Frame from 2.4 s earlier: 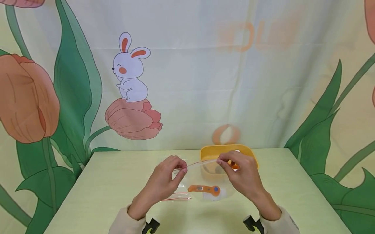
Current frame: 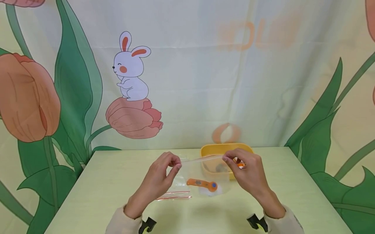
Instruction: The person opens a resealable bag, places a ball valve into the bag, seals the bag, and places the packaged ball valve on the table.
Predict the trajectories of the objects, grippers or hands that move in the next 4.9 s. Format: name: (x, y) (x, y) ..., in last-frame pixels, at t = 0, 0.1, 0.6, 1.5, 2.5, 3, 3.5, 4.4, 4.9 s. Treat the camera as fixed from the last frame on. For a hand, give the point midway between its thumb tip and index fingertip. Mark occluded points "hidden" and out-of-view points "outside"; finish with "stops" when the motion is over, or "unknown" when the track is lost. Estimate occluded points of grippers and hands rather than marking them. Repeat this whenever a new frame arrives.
clear zip bag containing white valve with orange handle: (203, 177) (202, 178) (199, 180) (203, 190) (198, 198) (206, 208) (209, 211) (205, 200) (205, 200)
left hand: (177, 160) (177, 160) (179, 160) (184, 171) (187, 174) (197, 185) (194, 179) (189, 166) (189, 168)
right hand: (215, 155) (216, 155) (216, 159) (220, 169) (218, 174) (221, 178) (223, 177) (220, 175) (218, 173)

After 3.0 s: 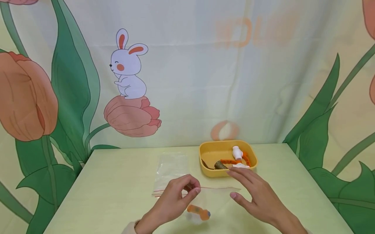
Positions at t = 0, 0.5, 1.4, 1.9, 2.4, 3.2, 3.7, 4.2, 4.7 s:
clear zip bag containing white valve with orange handle: (204, 205) (207, 207) (204, 197) stops
left hand: (195, 182) (193, 177) (188, 164) (187, 166) (182, 162) (176, 167) (173, 176) (171, 182) (170, 176)
right hand: (219, 175) (221, 174) (219, 173) (216, 170) (211, 168) (201, 165) (197, 170) (197, 172) (197, 168)

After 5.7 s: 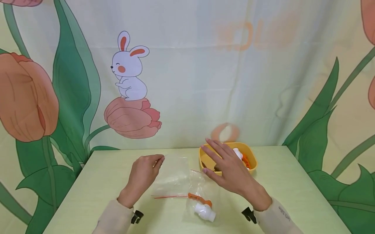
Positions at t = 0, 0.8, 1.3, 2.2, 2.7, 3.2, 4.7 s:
clear zip bag with red seal line: (162, 166) (172, 157) (185, 157) (197, 158) (198, 164) (195, 160) (186, 165)
left hand: (163, 155) (170, 147) (182, 151) (192, 154) (188, 155) (182, 155) (179, 156)
right hand: (197, 154) (191, 154) (192, 151) (196, 149) (202, 150) (204, 151) (213, 140)

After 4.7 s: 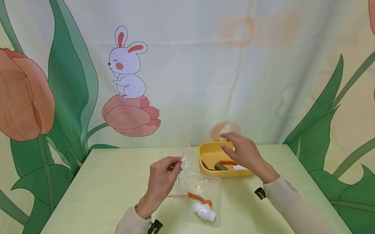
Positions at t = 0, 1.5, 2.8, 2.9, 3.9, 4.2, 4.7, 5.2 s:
brass ball valve with lever handle: (219, 167) (219, 167) (213, 164) (213, 165) (226, 164) (228, 164) (225, 163) (219, 155)
right hand: (213, 140) (198, 156) (197, 155) (198, 154) (213, 152) (215, 154) (214, 154) (212, 151)

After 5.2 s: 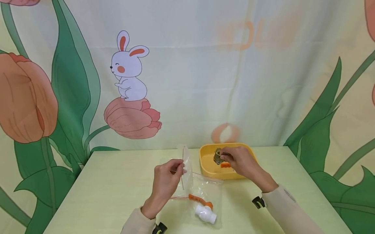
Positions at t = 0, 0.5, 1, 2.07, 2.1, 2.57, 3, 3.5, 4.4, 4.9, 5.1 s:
clear zip bag with red seal line: (185, 168) (185, 167) (186, 166) (183, 162) (183, 163) (179, 160) (168, 156) (181, 157) (185, 161) stops
brass ball valve with lever handle: (219, 156) (219, 151) (214, 149) (199, 150) (199, 150) (200, 152) (199, 156) (199, 152) stops
left hand: (180, 158) (181, 157) (183, 155) stops
right hand: (213, 152) (216, 153) (218, 156) (207, 159) (207, 159) (203, 164) (201, 166) (203, 160) (214, 151) (210, 154) (207, 156)

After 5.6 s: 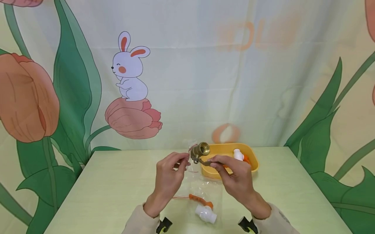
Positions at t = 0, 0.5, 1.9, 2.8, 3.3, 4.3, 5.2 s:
clear zip bag with red seal line: (182, 162) (166, 162) (175, 147) (194, 154) (198, 158) (191, 175) (190, 171)
brass ball valve with lever handle: (200, 152) (196, 159) (191, 160) (191, 150) (191, 162) (189, 186) (189, 181)
left hand: (184, 153) (184, 154) (184, 152) (196, 159) (196, 157) (189, 153) (185, 148)
right hand: (204, 159) (198, 166) (195, 166) (194, 159) (193, 159) (194, 158) (194, 163)

